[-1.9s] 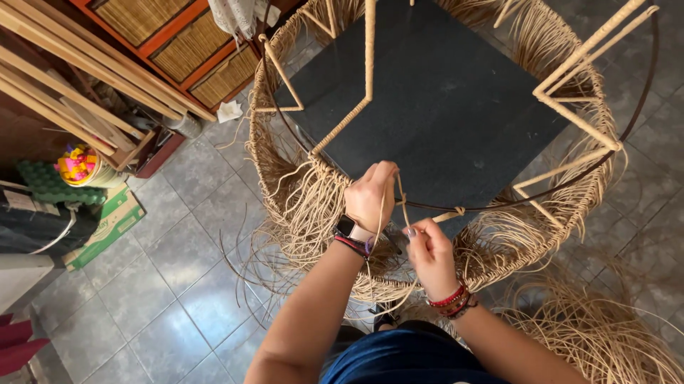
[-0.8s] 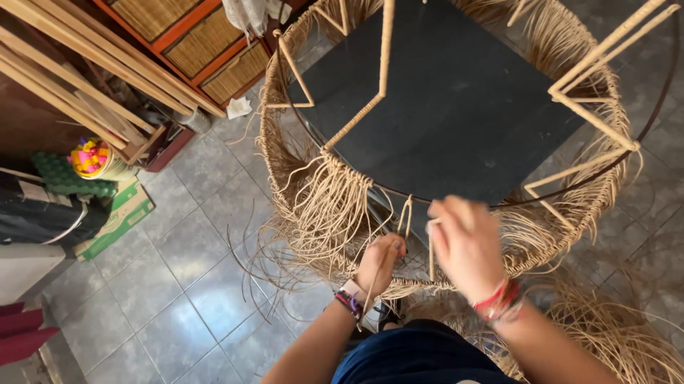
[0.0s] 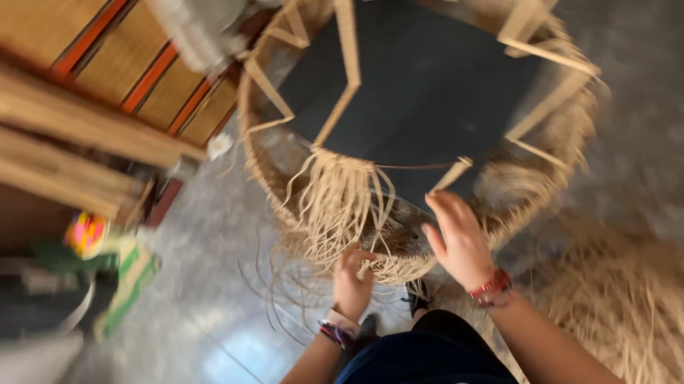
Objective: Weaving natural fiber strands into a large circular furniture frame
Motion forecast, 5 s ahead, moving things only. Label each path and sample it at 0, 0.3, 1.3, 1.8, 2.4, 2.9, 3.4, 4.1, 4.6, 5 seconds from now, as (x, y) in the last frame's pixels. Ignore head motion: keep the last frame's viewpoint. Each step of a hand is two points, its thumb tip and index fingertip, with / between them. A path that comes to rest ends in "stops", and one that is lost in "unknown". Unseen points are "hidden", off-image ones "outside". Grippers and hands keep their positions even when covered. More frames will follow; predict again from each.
left hand: (365, 272)/(374, 260) (474, 343)/(489, 345) outside outside outside outside outside outside outside outside
right hand: (426, 223)/(428, 198) (499, 368)/(504, 344) outside outside outside outside outside outside outside outside

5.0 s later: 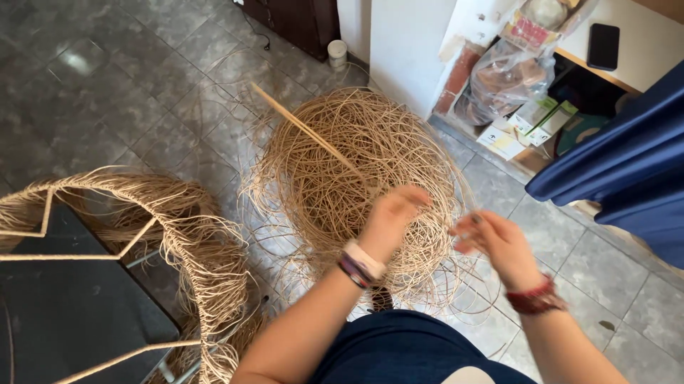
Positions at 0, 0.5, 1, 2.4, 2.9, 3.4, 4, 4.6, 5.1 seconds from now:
tan fiber strand: (347, 164) (450, 201) (462, 202) (482, 203) (465, 212) (457, 209) (422, 223) (386, 235) (331, 303)
left hand: (414, 199)/(423, 201) (444, 191)/(455, 196) (461, 201)/(466, 207) (476, 191)/(489, 192) (431, 176)/(443, 178) (432, 201)/(444, 209) (374, 196)/(387, 195) (376, 232)/(396, 220) (336, 335)/(316, 358)
right hand: (474, 218)/(457, 224) (469, 213)/(454, 214) (474, 210)/(460, 208) (493, 219)/(471, 226) (510, 243)/(493, 247) (471, 229)/(454, 232) (468, 238)/(454, 251) (421, 254)/(409, 264) (375, 303)/(372, 311)

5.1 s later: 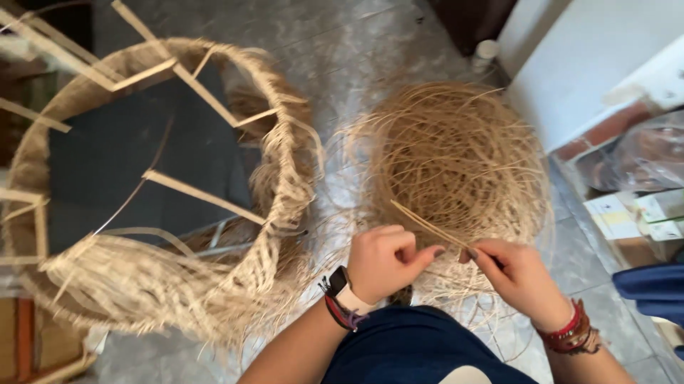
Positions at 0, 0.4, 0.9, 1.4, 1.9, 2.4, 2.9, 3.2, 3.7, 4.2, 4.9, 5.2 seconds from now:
tan fiber strand: (438, 230) (361, 280) (275, 337) (226, 352) (186, 358) (181, 311) (166, 273) (162, 258) (169, 248) (153, 248) (123, 212) (124, 224)
left hand: (444, 252)/(411, 262) (317, 298)/(315, 292) (226, 377)/(237, 361) outside outside (146, 382)/(136, 381) (160, 317)/(158, 334) (159, 293)/(165, 301) (155, 278)/(157, 271) (129, 293)/(135, 286) (131, 229)/(124, 215) (129, 225)/(113, 207)
right hand: (471, 256)/(461, 263) (405, 297)/(395, 290) (314, 340)/(316, 330) (269, 345)/(268, 339) (235, 330)/(243, 329) (203, 294)/(216, 299) (178, 244)/(181, 246) (169, 231)/(168, 239) (182, 214)/(177, 225) (184, 202)/(187, 209) (138, 191)/(133, 201) (125, 189)/(125, 196)

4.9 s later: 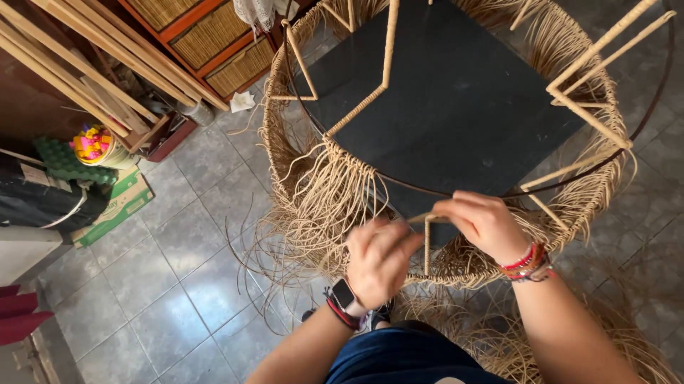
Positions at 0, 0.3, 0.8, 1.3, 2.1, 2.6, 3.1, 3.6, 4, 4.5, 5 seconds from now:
tan fiber strand: (419, 218) (404, 220) (406, 176) (402, 181) (442, 207) (442, 203) (440, 205) (420, 213) (414, 216) (404, 216) (401, 220)
left hand: (409, 246)/(424, 238) (413, 246)/(430, 224) (422, 256)/(408, 198) (419, 199)/(412, 181) (438, 197)/(435, 195) (440, 202)/(444, 203) (432, 205)/(434, 193) (418, 255)/(420, 252) (409, 255)/(417, 247) (408, 292)/(399, 307) (396, 292)/(390, 292)
right hand: (445, 212)/(431, 211) (446, 208)/(436, 206) (431, 181)/(429, 170) (423, 184)/(425, 176) (436, 230)/(440, 230) (454, 225)/(448, 215) (448, 230)/(437, 226) (432, 238)/(422, 230) (423, 232)/(419, 229) (413, 227)/(407, 227) (406, 225)/(401, 226)

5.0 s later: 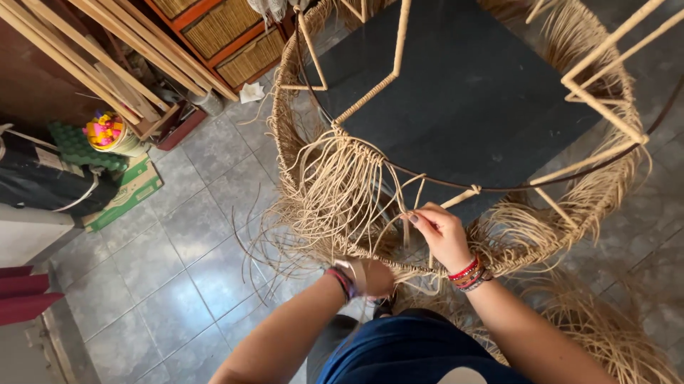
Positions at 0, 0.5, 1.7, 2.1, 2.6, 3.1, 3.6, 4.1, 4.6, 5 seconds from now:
tan fiber strand: (404, 209) (404, 204) (393, 195) (396, 197) (409, 184) (406, 162) (405, 164) (403, 189) (386, 186) (386, 194)
left hand: (397, 282)/(391, 282) (398, 280)/(390, 285) (378, 268)/(372, 273) (397, 255)/(393, 247) (407, 189)/(401, 189) (396, 128)/(399, 133) (387, 116)/(392, 123) (388, 225)/(396, 239) (378, 227)/(394, 225) (320, 257)/(332, 242)
right hand: (409, 214)/(404, 214) (406, 213)/(402, 213) (404, 213)/(396, 212) (405, 216)/(397, 215) (416, 215)/(410, 205) (419, 222)/(412, 215) (415, 237)/(409, 227) (412, 232)/(411, 234) (393, 170)/(393, 166) (410, 199)/(411, 177)

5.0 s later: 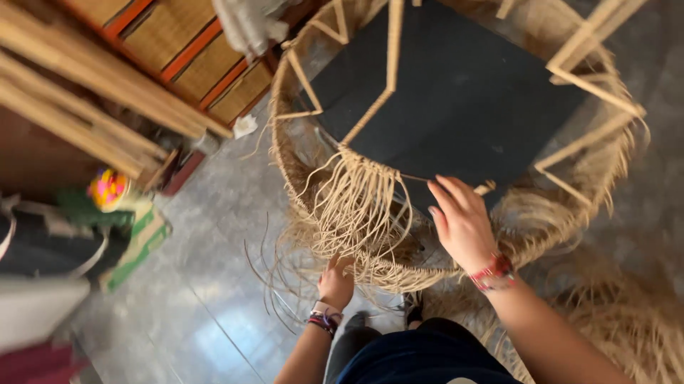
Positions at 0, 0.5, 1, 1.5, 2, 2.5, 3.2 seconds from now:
left hand: (347, 277)/(356, 260) outside outside outside outside outside outside
right hand: (432, 206)/(429, 185) outside outside outside outside outside outside

